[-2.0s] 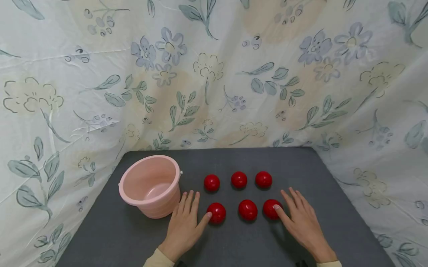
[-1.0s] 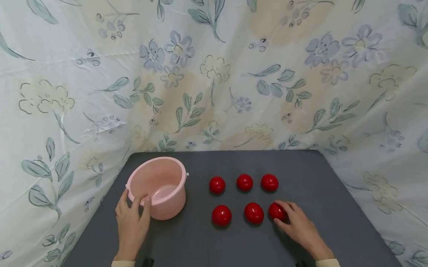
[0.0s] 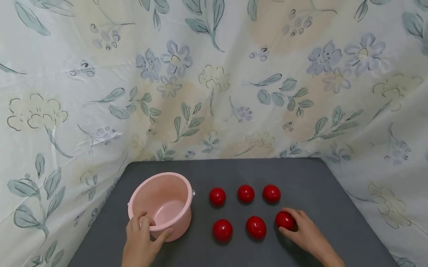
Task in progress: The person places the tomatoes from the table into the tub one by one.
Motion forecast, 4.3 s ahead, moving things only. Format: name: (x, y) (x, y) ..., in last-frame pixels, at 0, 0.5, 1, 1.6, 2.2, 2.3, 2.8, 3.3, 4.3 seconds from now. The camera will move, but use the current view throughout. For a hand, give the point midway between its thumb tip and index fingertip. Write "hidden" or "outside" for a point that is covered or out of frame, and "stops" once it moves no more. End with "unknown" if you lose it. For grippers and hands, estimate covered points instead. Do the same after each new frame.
red tomato: (285, 221) (277, 171) (234, 146) (184, 157) (157, 197) (154, 200) (159, 214) (162, 213) (167, 216)
left hand: (164, 229) (153, 219) (148, 217) (134, 213) (140, 214) (140, 215) (137, 208) (141, 214) (142, 212)
right hand: (282, 219) (276, 171) (232, 146) (182, 159) (155, 201) (154, 206) (157, 219) (159, 221) (153, 209)

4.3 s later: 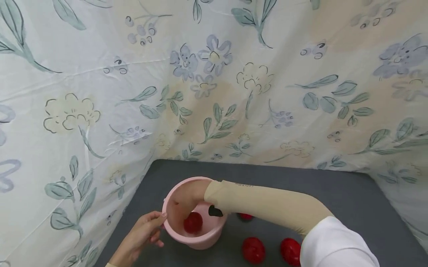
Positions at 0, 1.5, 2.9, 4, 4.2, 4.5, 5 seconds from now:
red tomato: (291, 251) (291, 251) (289, 248) (298, 168) (285, 164) (256, 164) (208, 177)
right hand: (181, 216) (290, 223) (284, 252) (293, 169) (282, 165) (255, 166) (208, 180)

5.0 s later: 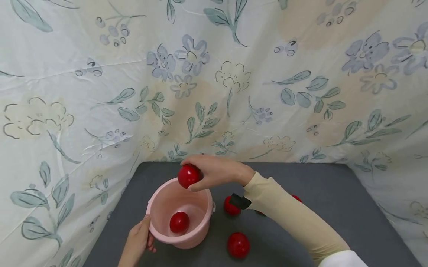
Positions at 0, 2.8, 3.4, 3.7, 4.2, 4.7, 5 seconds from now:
red tomato: (189, 177) (179, 224) stops
right hand: (188, 180) (168, 206) (239, 170) (270, 168) (298, 167) (272, 199) (248, 223)

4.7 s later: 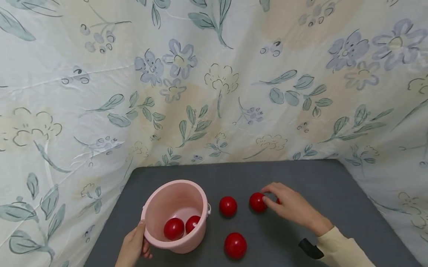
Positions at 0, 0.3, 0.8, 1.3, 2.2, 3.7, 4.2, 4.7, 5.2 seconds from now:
red tomato: (235, 245) (235, 245) (233, 246) (232, 248) (233, 247) (229, 177) (203, 171) (171, 192) (174, 212)
right hand: (264, 198) (241, 223) (226, 247) (228, 256) (228, 255) (225, 180) (197, 176) (168, 198) (170, 219)

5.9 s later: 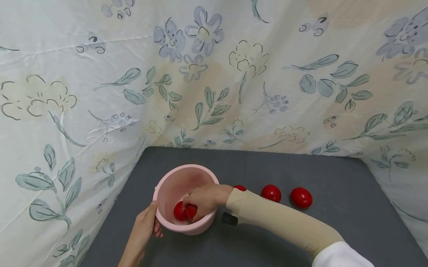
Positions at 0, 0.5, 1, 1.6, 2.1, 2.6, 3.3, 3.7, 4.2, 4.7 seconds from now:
red tomato: (192, 211) (187, 216) (188, 218) (188, 220) (188, 220) (187, 220) (191, 220) stops

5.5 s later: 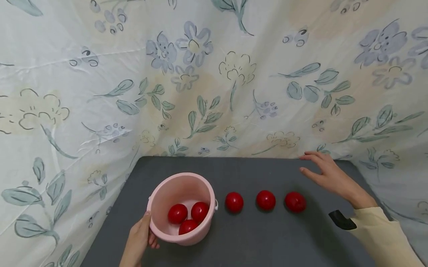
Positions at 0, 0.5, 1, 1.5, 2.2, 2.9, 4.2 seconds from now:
red tomato: (295, 202) (295, 202) (294, 199) (294, 199) (299, 192) (315, 141) (221, 155)
right hand: (301, 166) (287, 184) (285, 201) (289, 200) (295, 192) (309, 143) (217, 158)

